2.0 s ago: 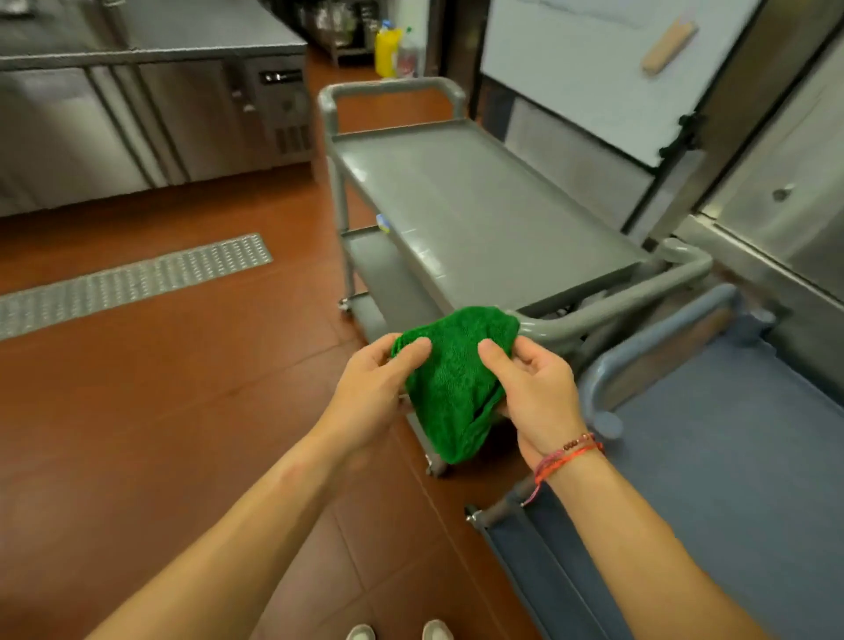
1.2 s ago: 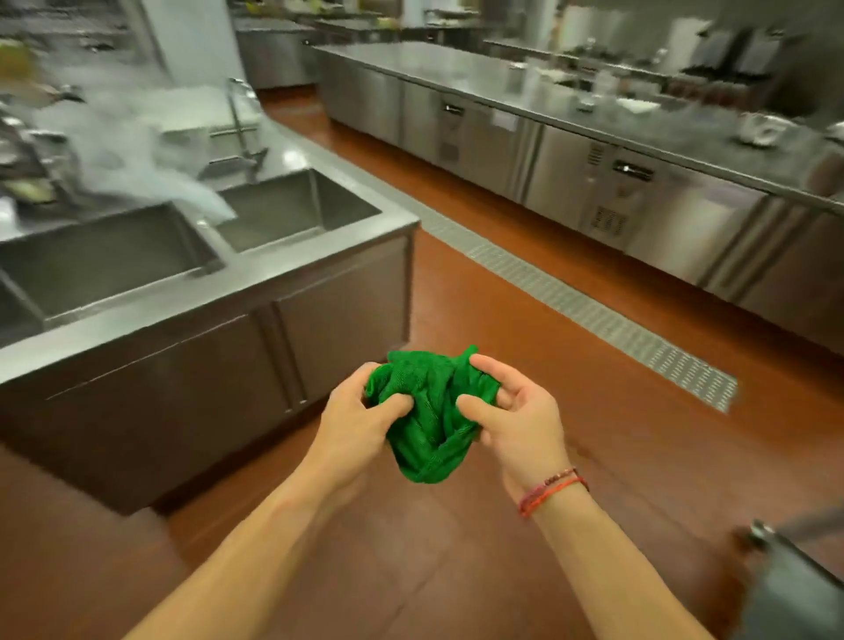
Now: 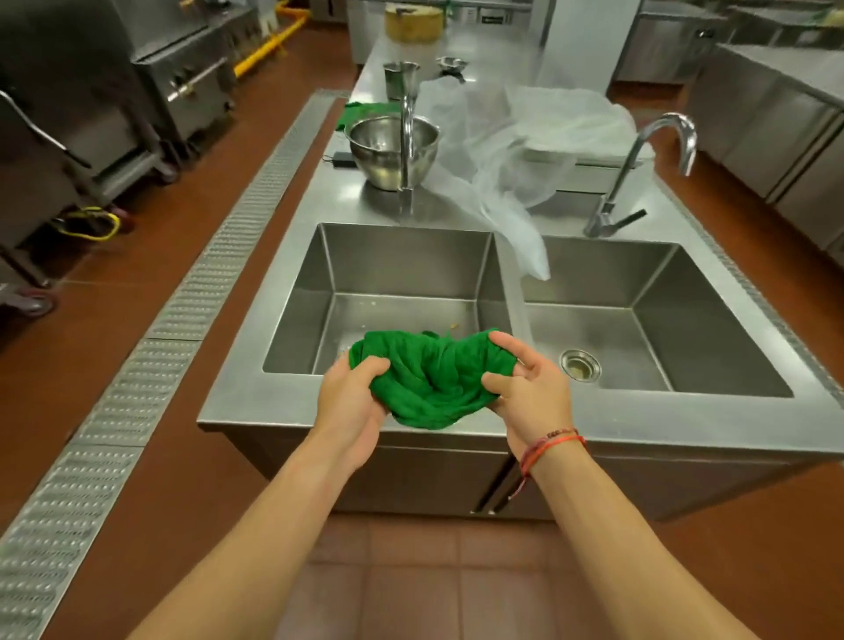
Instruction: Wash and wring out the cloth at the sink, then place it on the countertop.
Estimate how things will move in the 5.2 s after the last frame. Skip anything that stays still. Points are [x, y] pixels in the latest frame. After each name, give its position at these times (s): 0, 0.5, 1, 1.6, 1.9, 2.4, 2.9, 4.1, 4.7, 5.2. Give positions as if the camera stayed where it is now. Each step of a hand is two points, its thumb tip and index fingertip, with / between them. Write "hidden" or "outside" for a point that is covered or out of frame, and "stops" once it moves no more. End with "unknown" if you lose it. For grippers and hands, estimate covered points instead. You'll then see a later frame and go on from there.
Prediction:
green cloth: [433, 377] [391, 261] [402, 236] [406, 252] [398, 251] [400, 251] [404, 251] [400, 246] [403, 257] [401, 264]
left hand: [385, 365]/[396, 347] [351, 257]/[354, 243] [361, 259]/[345, 253] [399, 245]/[405, 242] [393, 231]/[395, 241] [393, 231]/[398, 238] [397, 231]/[401, 237] [382, 230]/[381, 231] [387, 244]/[384, 248] [383, 249]/[389, 251]
right hand: [482, 383]/[487, 337] [438, 265]/[448, 237] [422, 225]/[427, 201] [426, 224]/[424, 215] [407, 193]/[411, 189] [407, 192]/[405, 194] [409, 196]/[406, 202] [419, 230]/[417, 239] [415, 254]/[417, 251] [415, 239]/[409, 242]

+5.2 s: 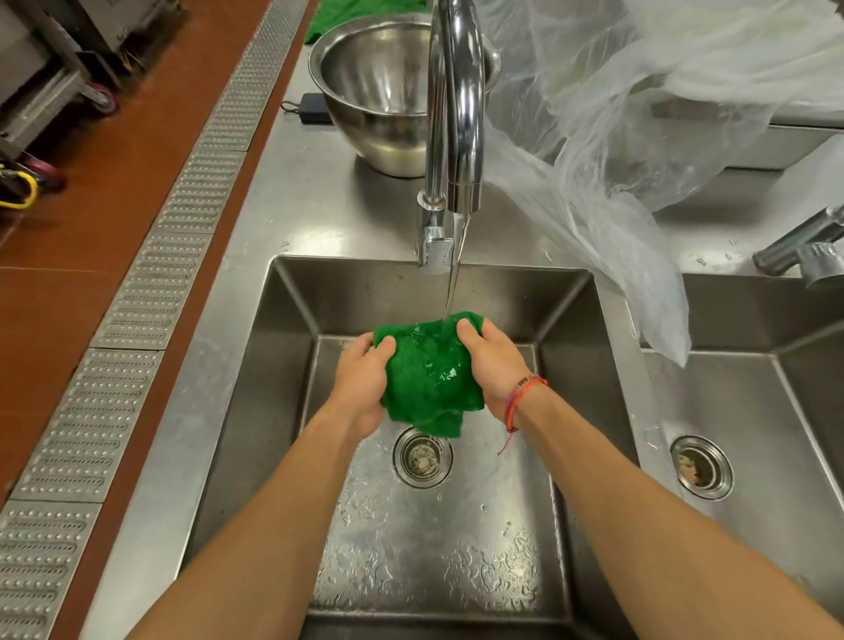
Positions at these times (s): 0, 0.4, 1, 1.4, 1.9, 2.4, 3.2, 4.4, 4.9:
green cloth: [429, 373] [430, 357] [435, 369] [434, 374] [431, 402] [432, 379] [432, 381] [443, 377] [438, 347]
left hand: [393, 340]/[405, 338] [412, 323]/[452, 343] [397, 334]/[428, 361] [412, 377]/[439, 347] [412, 390]/[436, 373] [380, 383]/[401, 357] [390, 369]/[401, 348] [418, 337]/[450, 350] [428, 326]/[455, 338]
right hand: [456, 321]/[444, 327] [409, 327]/[421, 362] [429, 327]/[437, 367] [468, 342]/[474, 331] [448, 389]/[445, 376] [470, 385]/[460, 349] [457, 390]/[441, 364] [432, 328]/[430, 352] [420, 321]/[433, 364]

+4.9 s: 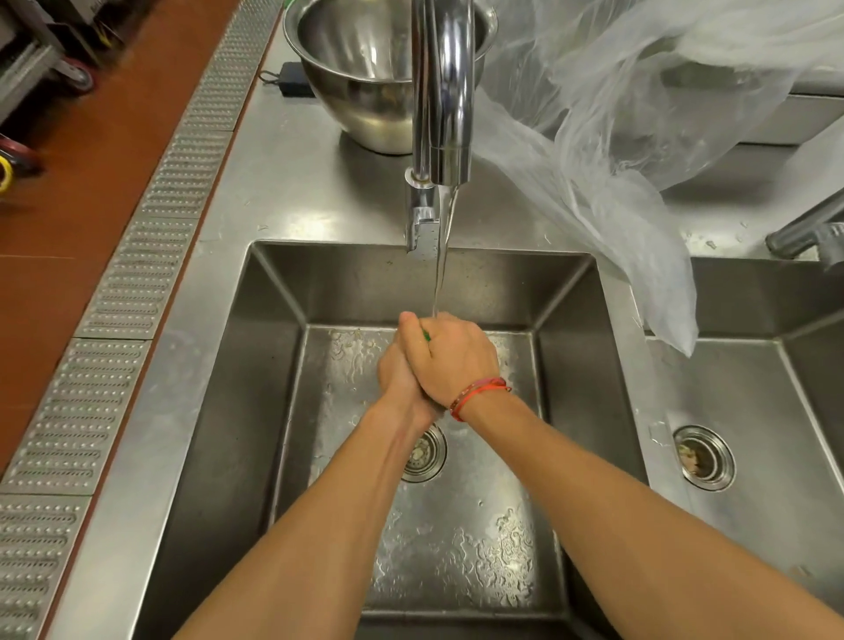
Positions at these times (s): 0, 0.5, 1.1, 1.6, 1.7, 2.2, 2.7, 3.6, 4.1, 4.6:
green cloth: [427, 339] [432, 378] [411, 358] [429, 378] [428, 375] [424, 367] [426, 375] [425, 394] [455, 392] [465, 426]
left hand: [417, 315]/[446, 329] [417, 343]/[430, 355] [421, 310]/[440, 332] [416, 341]/[419, 356] [413, 338]/[418, 352] [404, 323]/[412, 339] [398, 324]/[429, 347] [366, 366]/[379, 359] [417, 405]/[409, 359] [422, 442]/[425, 396]
right hand: [407, 311]/[422, 358] [451, 328]/[445, 355] [409, 304]/[416, 354] [438, 319]/[437, 355] [439, 313]/[441, 348] [430, 235]/[417, 258] [441, 256]/[425, 283] [477, 374]/[458, 370] [518, 359]/[493, 363] [485, 486]/[478, 382]

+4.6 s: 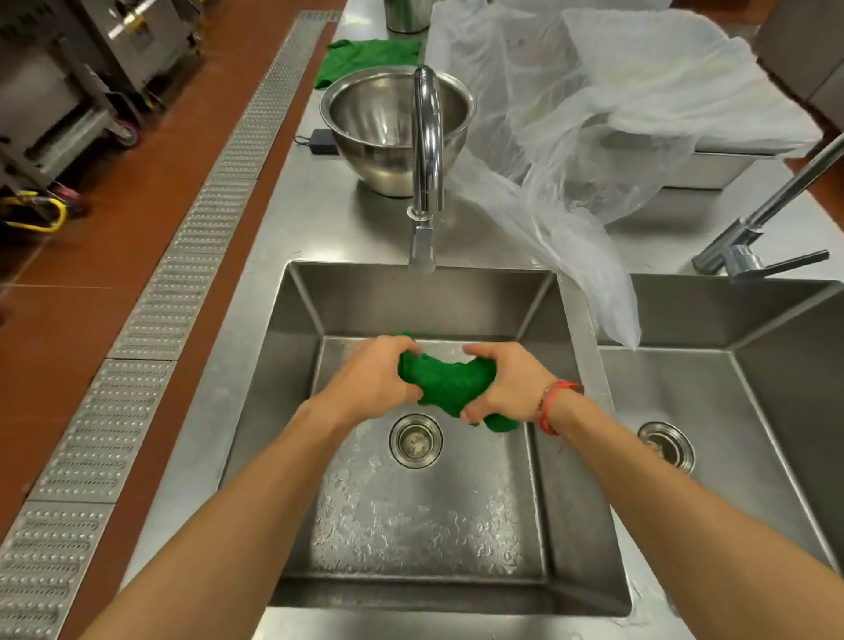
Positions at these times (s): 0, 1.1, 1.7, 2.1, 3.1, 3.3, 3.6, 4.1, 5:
green cloth: [450, 383] [449, 368] [436, 392] [430, 386] [431, 410] [429, 407] [422, 409] [412, 407] [412, 380]
left hand: [419, 391]/[421, 361] [385, 385]/[424, 353] [433, 403]/[432, 370] [401, 413]/[406, 388] [424, 416]/[422, 394] [413, 419]/[410, 418] [407, 447]/[416, 427] [403, 449]/[406, 426] [397, 382]/[393, 345]
right hand: [463, 422]/[460, 355] [427, 391]/[418, 363] unknown

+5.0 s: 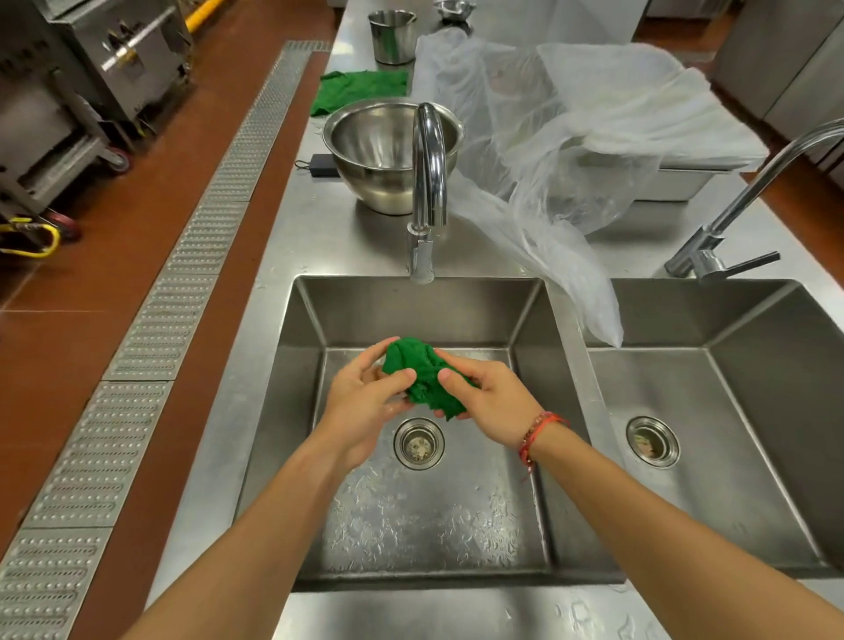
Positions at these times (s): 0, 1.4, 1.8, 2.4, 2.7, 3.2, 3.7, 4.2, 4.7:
green cloth: [425, 373] [383, 364] [392, 357] [390, 351] [420, 345] [416, 352] [402, 320] [391, 326] [405, 334]
left hand: [411, 376]/[405, 344] [312, 293]/[335, 317] [409, 296]/[406, 291] [399, 330]/[394, 300] [394, 408]/[413, 390] [383, 310]/[394, 323] [371, 292]/[354, 294] [358, 281]/[331, 259] [370, 308]/[366, 272]
right hand: [440, 372]/[422, 345] [479, 310]/[473, 324] [430, 407]/[414, 331] [425, 348]/[449, 350] [415, 300]/[408, 282] [409, 327]/[404, 297] [472, 313]/[475, 290] [464, 300]/[453, 287] [448, 332]/[439, 290]

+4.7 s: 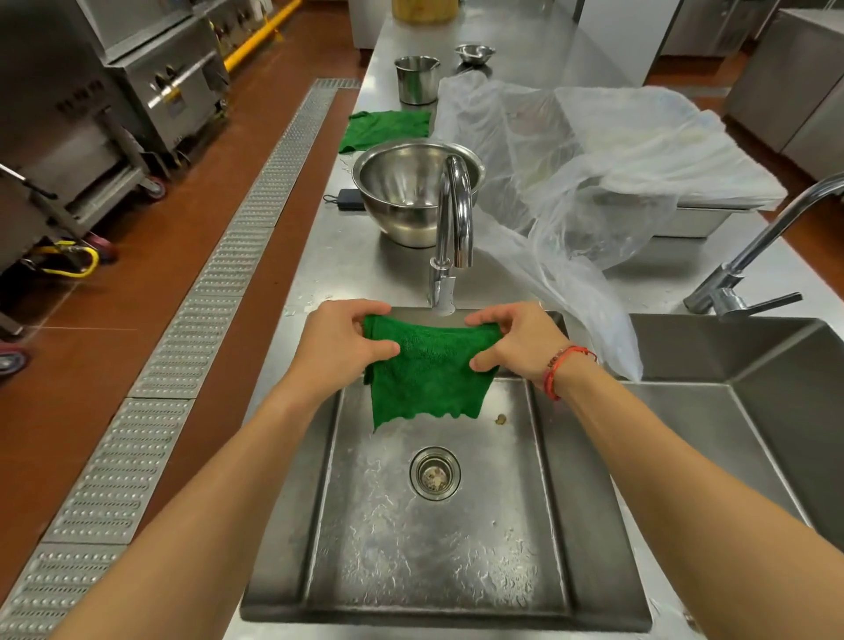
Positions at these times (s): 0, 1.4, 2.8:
green cloth: [430, 369] [415, 360] [383, 280]
left hand: [398, 344]/[395, 310] [378, 351]/[373, 349] [358, 295]/[369, 273]
right hand: [471, 368]/[463, 327] [451, 361]/[455, 356] [392, 317]/[391, 275]

